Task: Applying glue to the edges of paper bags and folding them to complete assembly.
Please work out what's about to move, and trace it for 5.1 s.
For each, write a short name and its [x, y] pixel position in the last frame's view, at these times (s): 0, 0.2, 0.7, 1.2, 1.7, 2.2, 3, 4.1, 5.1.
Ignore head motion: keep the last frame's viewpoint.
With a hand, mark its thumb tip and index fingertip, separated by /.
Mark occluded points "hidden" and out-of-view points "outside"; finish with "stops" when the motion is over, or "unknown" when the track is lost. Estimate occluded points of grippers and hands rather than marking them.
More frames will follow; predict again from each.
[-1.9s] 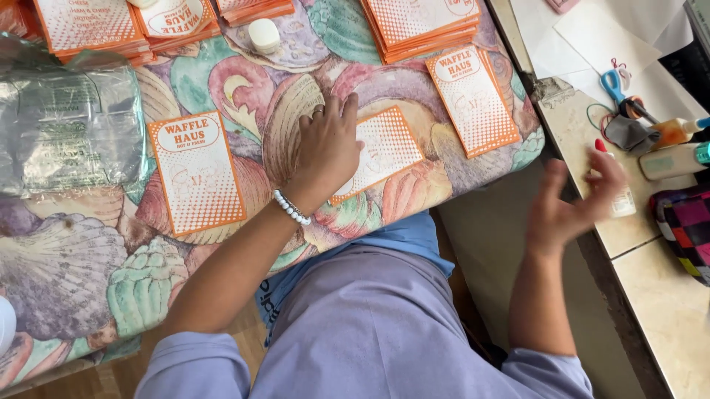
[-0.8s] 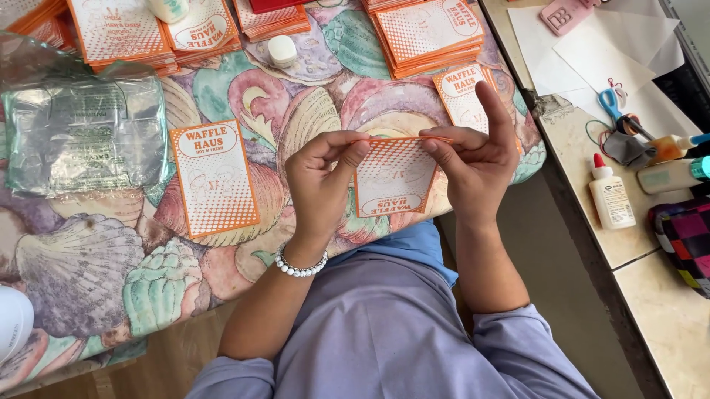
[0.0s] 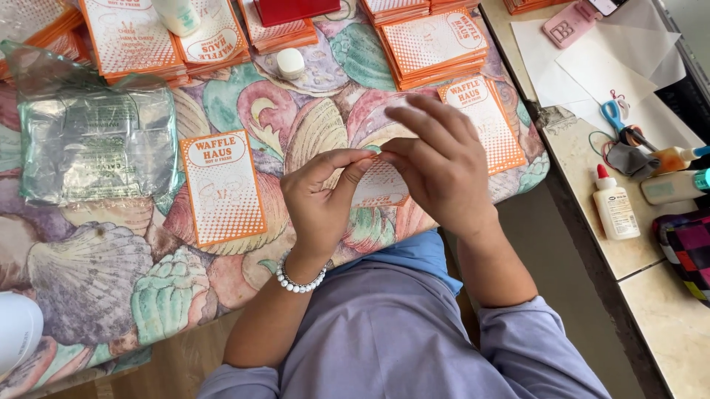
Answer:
orange and white Waffle Haus paper bag: [380, 181] [382, 182] [390, 173] [402, 159] [404, 162] [388, 170] [385, 172] [481, 124] [481, 124]
orange and white Waffle Haus paper bag: [223, 188] [223, 188] [223, 188] [223, 188] [223, 188] [223, 188] [223, 188] [222, 187] [241, 171]
left hand: [369, 154]/[368, 151] [358, 156]/[353, 153] [391, 145]/[384, 137] [340, 134]/[342, 129] [343, 143]/[342, 139] [362, 186]/[347, 140] [359, 192]/[341, 148] [269, 210]/[252, 205] [222, 220]/[202, 177]
right hand: [375, 149]/[381, 147] [419, 136]/[426, 137] [409, 175]/[418, 99] [461, 142]/[506, 94] [464, 133]/[512, 88] [405, 130]/[406, 120] [433, 145]/[432, 125] [496, 130]/[521, 105] [262, 231]/[253, 205]

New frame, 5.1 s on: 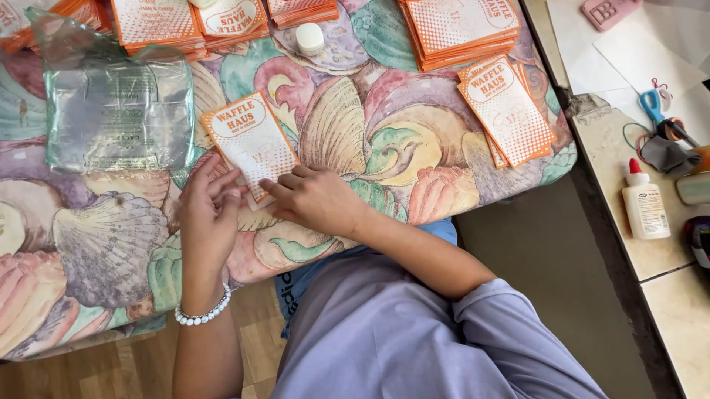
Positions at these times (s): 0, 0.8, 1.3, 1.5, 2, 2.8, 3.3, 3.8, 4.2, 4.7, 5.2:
orange and white Waffle Haus paper bag: [254, 149] [385, 135] [387, 130] [390, 125] [388, 123] [386, 119] [381, 119] stops
white glue bottle with red tip: [645, 205] [645, 205] [644, 196] [647, 202] [662, 203] [421, 158] [403, 165] [396, 171] [417, 161] [427, 155] [431, 156]
left hand: [234, 197]/[216, 153] [363, 168]/[383, 145] [366, 158]/[392, 140] [373, 161]/[395, 135] [373, 164]/[391, 141] [367, 174]/[389, 154] [363, 179]/[389, 152] stops
right hand: [273, 211]/[265, 184] [450, 150]/[497, 113] [597, 198]/[642, 180] [605, 204]/[664, 190] [650, 204]/[683, 198] [406, 165]/[423, 147] [381, 169]/[394, 171] [375, 173]/[389, 179] [397, 160]/[408, 168] [410, 152]/[422, 165] [415, 152]/[426, 165]

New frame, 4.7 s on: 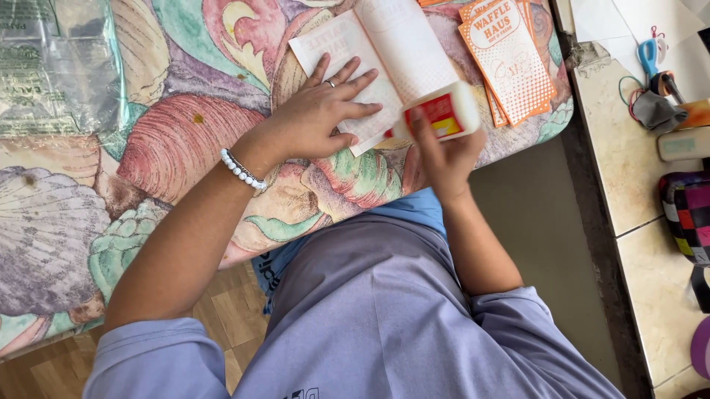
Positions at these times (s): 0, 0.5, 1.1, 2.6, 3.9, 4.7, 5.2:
orange and white Waffle Haus paper bag: [377, 67] [378, 65] [379, 67] [347, 77] stops
white glue bottle with red tip: [438, 115] [443, 115] [423, 127] [426, 129] [426, 130] [453, 116] [474, 106]
left hand: [351, 140]/[382, 109] [350, 140]/[382, 110] [352, 141]/[382, 109] [336, 146]/[351, 122] [334, 152]/[349, 120] [335, 155]/[347, 129] [334, 155]/[346, 127]
right hand: [414, 109]/[426, 125] [420, 109]/[429, 124] [397, 123]/[408, 137] [394, 142]/[416, 128] [402, 125]/[414, 139] [432, 117]/[449, 108] [458, 102]/[476, 93]

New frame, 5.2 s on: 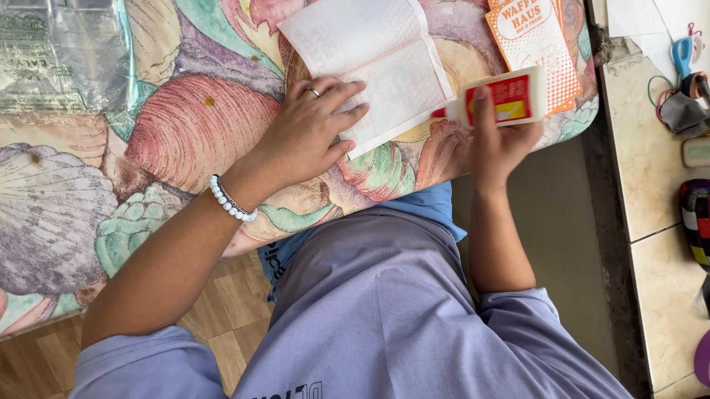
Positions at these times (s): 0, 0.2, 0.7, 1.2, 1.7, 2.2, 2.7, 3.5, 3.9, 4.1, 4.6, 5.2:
orange and white Waffle Haus paper bag: [367, 67] [367, 65] [368, 66] [377, 61] [394, 55] [391, 58] [407, 57] [428, 106] [412, 112] [417, 128] [432, 135] [481, 158]
white glue bottle with red tip: [498, 100] [492, 101] [520, 93] [693, 143] [656, 154] [661, 154] [669, 161] stops
left hand: [348, 145]/[362, 116] [348, 145]/[362, 117] [348, 145]/[365, 108] [343, 53]/outside [337, 30]/outside [353, 47]/outside [357, 42]/outside [383, 137]/[404, 75] [406, 95]/[409, 45] [395, 106]/[403, 66] [419, 131]/[419, 68] [469, 122]/[460, 116]
right hand: [480, 95]/[499, 86] [471, 100]/[493, 92] [507, 78]/[506, 100] [691, 142]/outside [659, 155]/[676, 163] [678, 159]/[704, 161] [532, 48]/[564, 14] [534, 78]/[533, 10] [572, 130]/[584, 77] [534, 109]/[557, 81] [514, 109]/[535, 81] [496, 144]/[596, 79]

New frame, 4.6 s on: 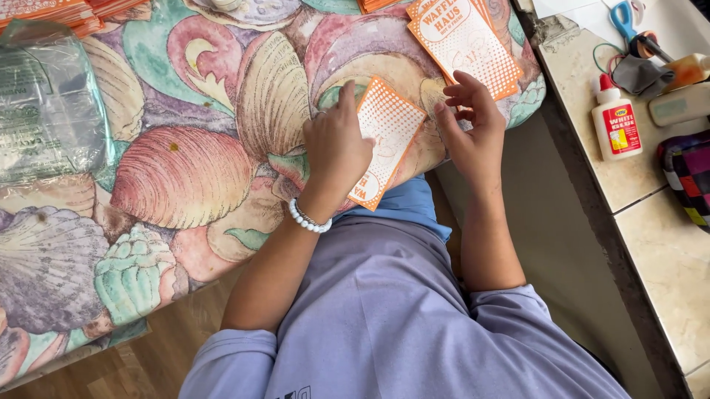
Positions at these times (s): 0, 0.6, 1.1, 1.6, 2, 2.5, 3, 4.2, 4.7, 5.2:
orange and white Waffle Haus paper bag: [379, 142] [389, 156] [374, 157] [346, 132] [353, 137] [369, 130] [377, 132] [367, 141] [434, 135] [465, 43]
left hand: [368, 141]/[351, 85] [363, 126]/[355, 122] [353, 136]/[347, 133] [283, 124]/[273, 119] [322, 119]/[315, 116] [279, 124]/[283, 117] [290, 125]/[287, 122] [329, 176]/[318, 135] [394, 174]/[378, 145] [461, 46]/[440, 32]
right hand: [442, 105]/[454, 76] [405, 140]/[479, 66] [389, 132]/[408, 93] [377, 154]/[411, 50] [383, 143]/[412, 53] [453, 104]/[538, 32] [451, 92]/[530, 18] [412, 101]/[415, 92] [461, 141]/[527, 90] [481, 42]/outside

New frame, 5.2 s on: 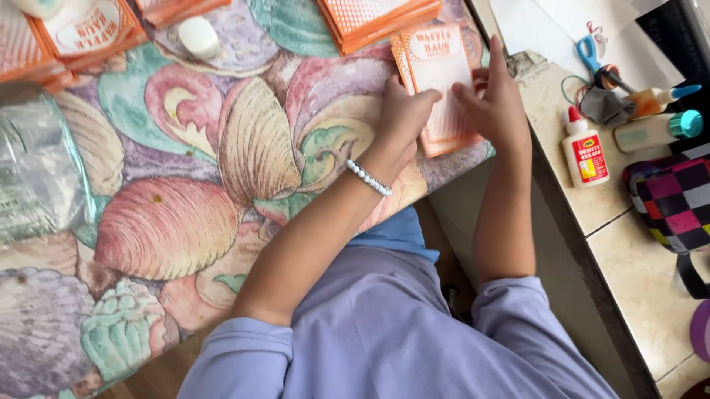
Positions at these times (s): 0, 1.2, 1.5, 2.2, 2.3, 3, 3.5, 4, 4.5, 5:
orange and white Waffle Haus paper bag: [442, 86] [451, 85] [459, 89] [456, 56] [447, 63] [434, 28] outside [391, 26] [320, 42] [321, 51]
small pile of orange and white paper bags: [433, 100] [432, 93] [441, 98] [450, 43] [453, 44] [430, 26] [378, 4] [390, 30] [314, 17] [320, 33]
thick stack of orange and white paper bags: [379, 16] [379, 16] [379, 16] [379, 16] [379, 16] [379, 16] [385, 26] [394, 27] [326, 16] [337, 31]
left hand: [438, 93]/[417, 77] [452, 107]/[403, 79] [457, 101]/[406, 76] [422, 67]/[419, 32] [410, 84]/[414, 48] [392, 59]/[389, 18] outside [355, 25]/[352, 12] [273, 38]/outside [288, 56]/[265, 16]
right hand: [457, 84]/[498, 36] [455, 90]/[503, 65] [464, 92]/[509, 69] [454, 67]/[495, 13] [441, 78]/[472, 27] outside outside outside [360, 23]/outside [354, 45]/outside

